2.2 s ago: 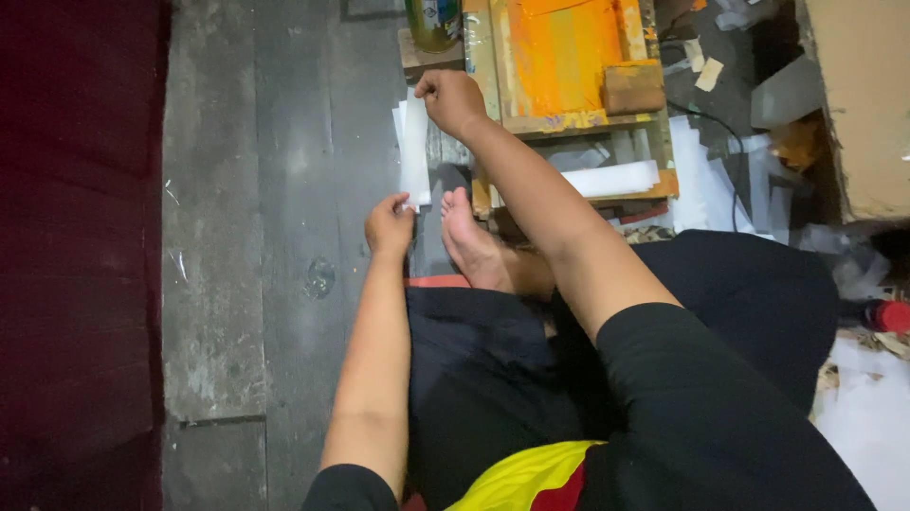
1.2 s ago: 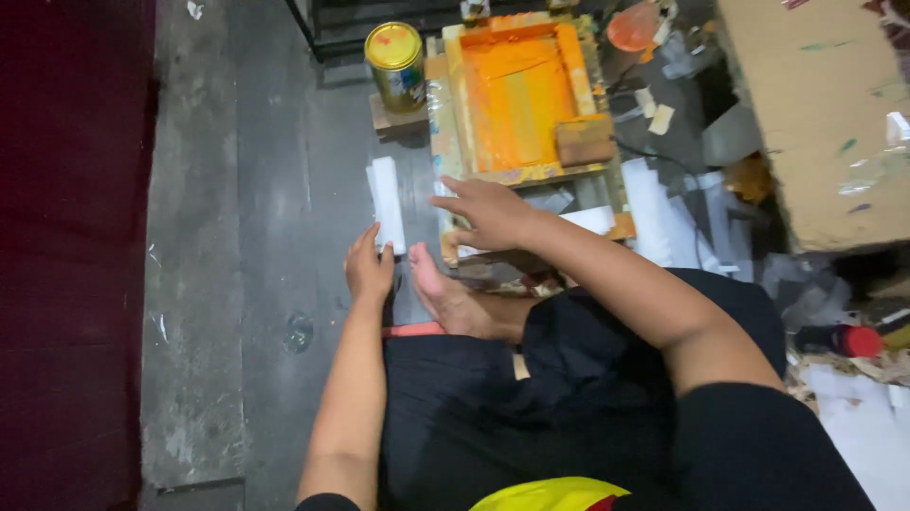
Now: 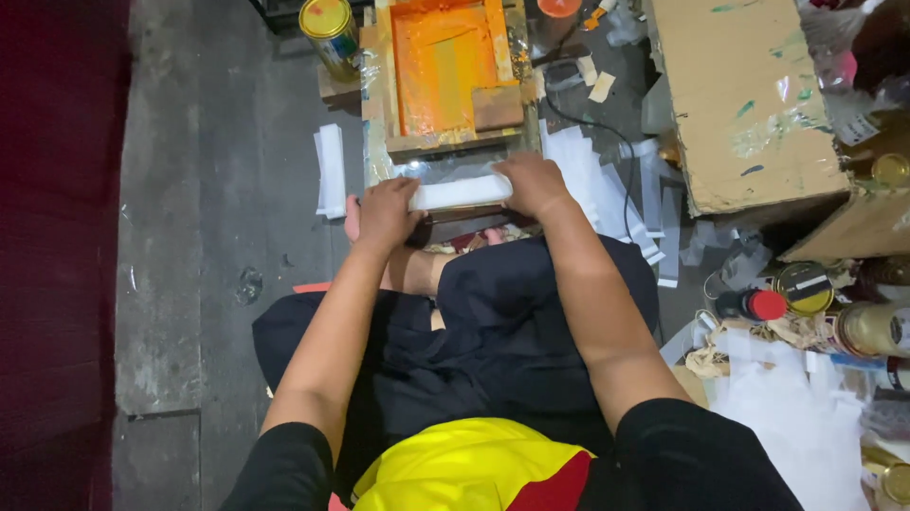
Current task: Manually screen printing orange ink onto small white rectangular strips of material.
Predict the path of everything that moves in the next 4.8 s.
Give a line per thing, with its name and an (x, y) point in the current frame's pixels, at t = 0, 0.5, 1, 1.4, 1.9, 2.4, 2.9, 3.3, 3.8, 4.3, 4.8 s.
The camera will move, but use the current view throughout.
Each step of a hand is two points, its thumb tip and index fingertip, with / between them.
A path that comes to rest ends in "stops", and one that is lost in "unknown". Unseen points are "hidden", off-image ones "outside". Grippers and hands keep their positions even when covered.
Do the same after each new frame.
translucent white strip: hidden hidden hidden hidden (460, 185) (452, 167) (445, 175) (447, 170) (463, 169) (496, 177) (457, 174)
left hand: (422, 215)/(418, 184) (415, 214)/(417, 189) (415, 211)/(417, 185) (412, 210)/(415, 182) (412, 209)/(415, 184) (404, 193)/(389, 171) (392, 197)/(385, 177) (387, 191)/(377, 170) (403, 193)/(389, 172) (425, 200)/(414, 180) (396, 195)/(382, 175)
right hand: (508, 201)/(497, 171) (513, 195)/(504, 170) (516, 193)/(504, 171) (513, 190)/(505, 167) (513, 191)/(505, 165) (510, 181)/(501, 157) (500, 176)/(496, 167) (504, 149)/(505, 144) (481, 170)/(469, 156) (446, 189)/(438, 179) (473, 168)/(467, 158)

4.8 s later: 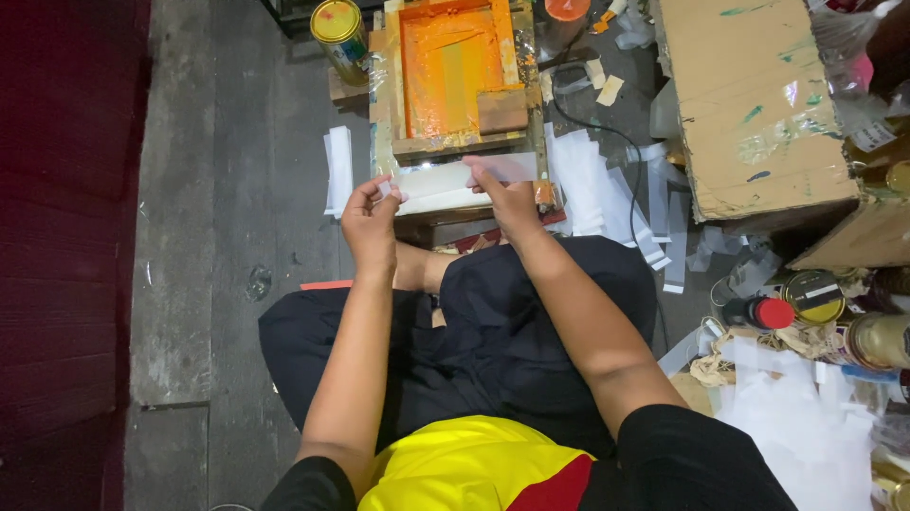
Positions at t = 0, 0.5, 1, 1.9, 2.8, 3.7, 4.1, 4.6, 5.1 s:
translucent white strip: (458, 175) (428, 173) (426, 172) (428, 173) (434, 180) (416, 188) (410, 194) (435, 206) (419, 217)
left hand: (398, 195)/(385, 175) (367, 193)/(354, 175) (363, 186)/(352, 173) (421, 176)/(426, 173) (370, 196)/(373, 198) (363, 227)/(349, 207) (356, 236)/(342, 214) (402, 270)/(407, 242) (414, 247)/(408, 228)
right hand: (474, 169)/(469, 160) (492, 156)/(487, 144) (493, 155)/(491, 143) (495, 159)/(502, 150) (500, 164)/(507, 156) (473, 157)/(480, 147) (465, 157)/(473, 143) (461, 148)/(461, 133) (473, 133)/(468, 103)

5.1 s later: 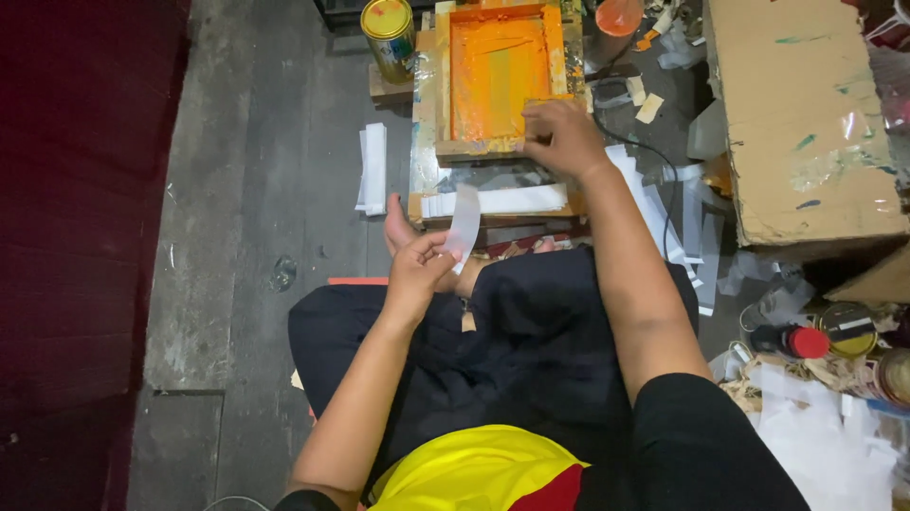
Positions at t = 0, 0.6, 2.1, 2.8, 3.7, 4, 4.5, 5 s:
translucent white strip: (464, 224) (461, 211) (486, 153) (493, 166) stops
wooden screen frame with orange ink: (502, 80) (502, 80) (492, 52) (489, 56) (499, 79) stops
wooden squeegee: (546, 109) (546, 109) (546, 66) (547, 72) (547, 121) stops
left hand: (459, 255)/(452, 236) (459, 244)/(451, 226) (482, 188)/(479, 166) (492, 195)/(472, 159) (452, 220)/(449, 195) stops
right hand: (522, 143)/(519, 112) (521, 160)/(514, 126) (527, 105)/(533, 75) (516, 119)/(526, 87) (520, 166)/(530, 131) (546, 189)/(548, 154) (545, 190)/(545, 164) (546, 190)/(547, 164)

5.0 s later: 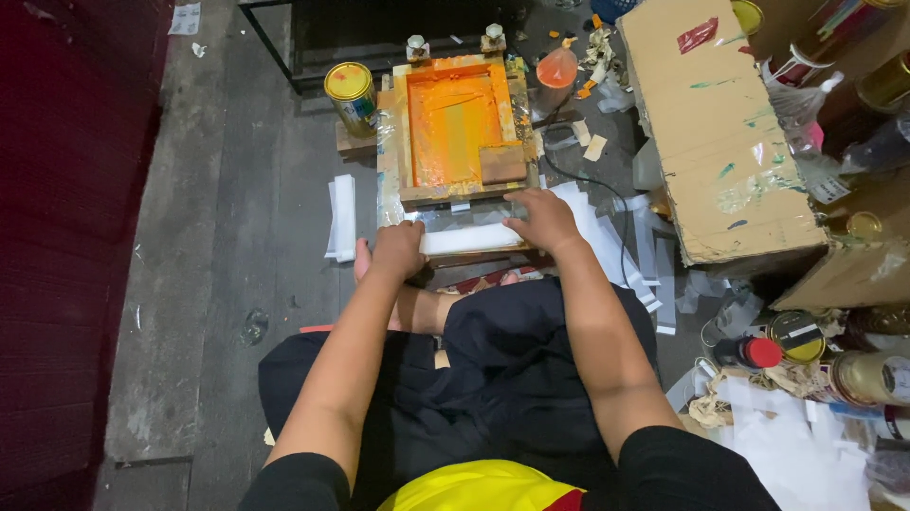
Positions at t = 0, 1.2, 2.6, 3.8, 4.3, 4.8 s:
wooden squeegee: (502, 163) (492, 165) (494, 161) (459, 101) (462, 139) (466, 177)
left hand: (421, 257)/(417, 233) (480, 248)/(458, 218) (491, 246)/(459, 215) (494, 257)/(463, 217) (493, 246)/(464, 220) (495, 249)/(463, 221)
right hand: (507, 222)/(506, 199) (483, 196)/(487, 157) (499, 172)/(490, 155) (462, 105)/(459, 98) (459, 151)/(453, 145) (473, 181)/(457, 176)

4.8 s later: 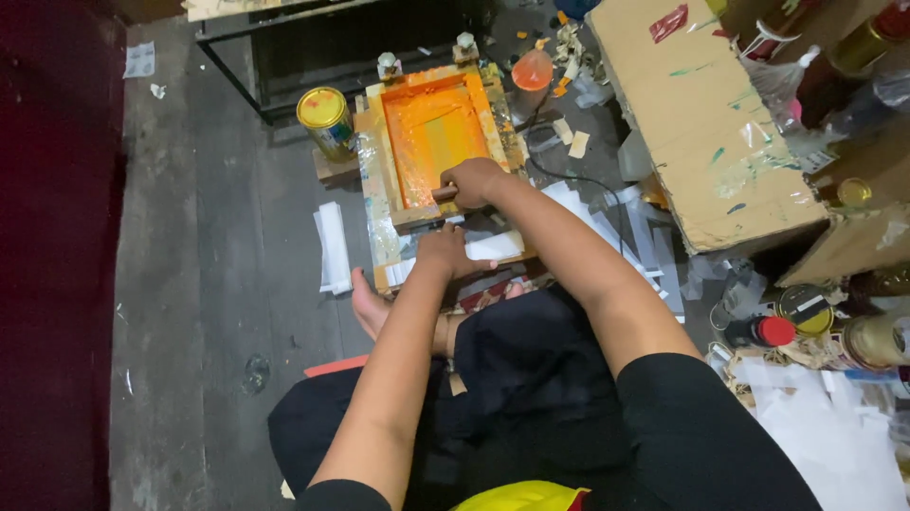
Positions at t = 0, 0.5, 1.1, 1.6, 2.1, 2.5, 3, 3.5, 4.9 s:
wooden squeegee: (456, 192) (451, 140) (463, 183) (450, 146) (463, 189) (452, 136) (449, 155) (457, 186) (498, 166)
left hand: (496, 263)/(457, 235) (497, 264)/(458, 237) (499, 262)/(457, 233) (501, 258)/(459, 233) (499, 261)/(460, 234) (501, 258)/(459, 222) (501, 248)/(459, 230) (500, 252)/(457, 234) (489, 244)/(449, 228)
right hand: (464, 194)/(446, 191) (455, 150)/(438, 133) (464, 186)/(461, 188) (440, 150)/(439, 144) (460, 192)/(460, 192) (440, 141)/(454, 135) (446, 169)/(434, 138) (459, 195)/(458, 193) (499, 180)/(482, 158)

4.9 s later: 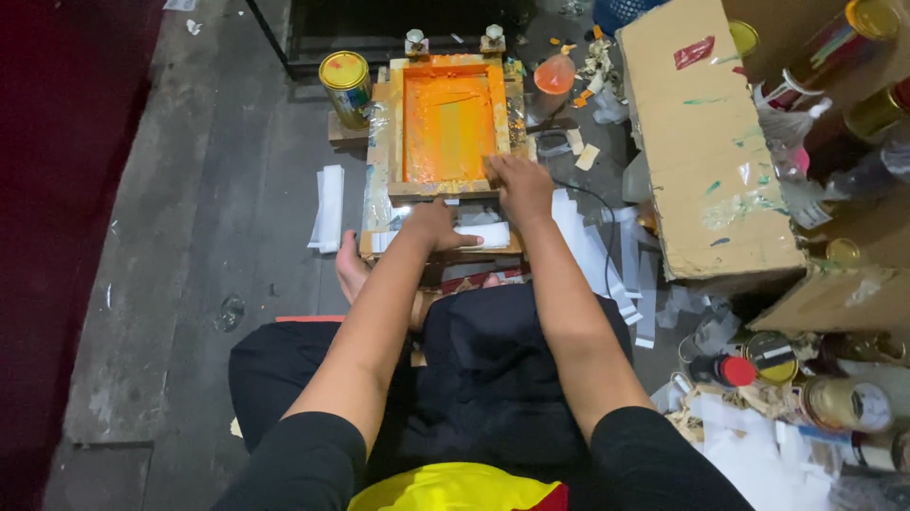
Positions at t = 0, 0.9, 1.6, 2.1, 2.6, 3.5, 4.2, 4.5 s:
translucent white strip: (451, 203) (450, 210) (440, 195) (446, 195) (444, 200) (426, 260) (450, 279) (451, 250)
wooden screen frame with orange ink: (449, 126) (453, 128) (452, 110) (456, 110) (460, 110) (462, 125) (466, 134) (466, 134)
wooden squeegee: (505, 169) (507, 162) (507, 132) (510, 134) (512, 138) (515, 164) (520, 182) (520, 182)
left hand: (483, 242)/(449, 221) (449, 226)/(444, 219) (435, 223)/(417, 197) (442, 220)/(420, 206) (434, 222)/(423, 203) (415, 275)/(411, 259) (435, 303)/(430, 285) (436, 309)/(430, 292)
right hand: (504, 183)/(491, 158) (478, 197)/(476, 159) (477, 165)/(494, 128) (478, 167)/(493, 132) (480, 171)/(494, 133) (485, 202)/(497, 169) (440, 286)/(439, 283) (451, 252)/(447, 257)

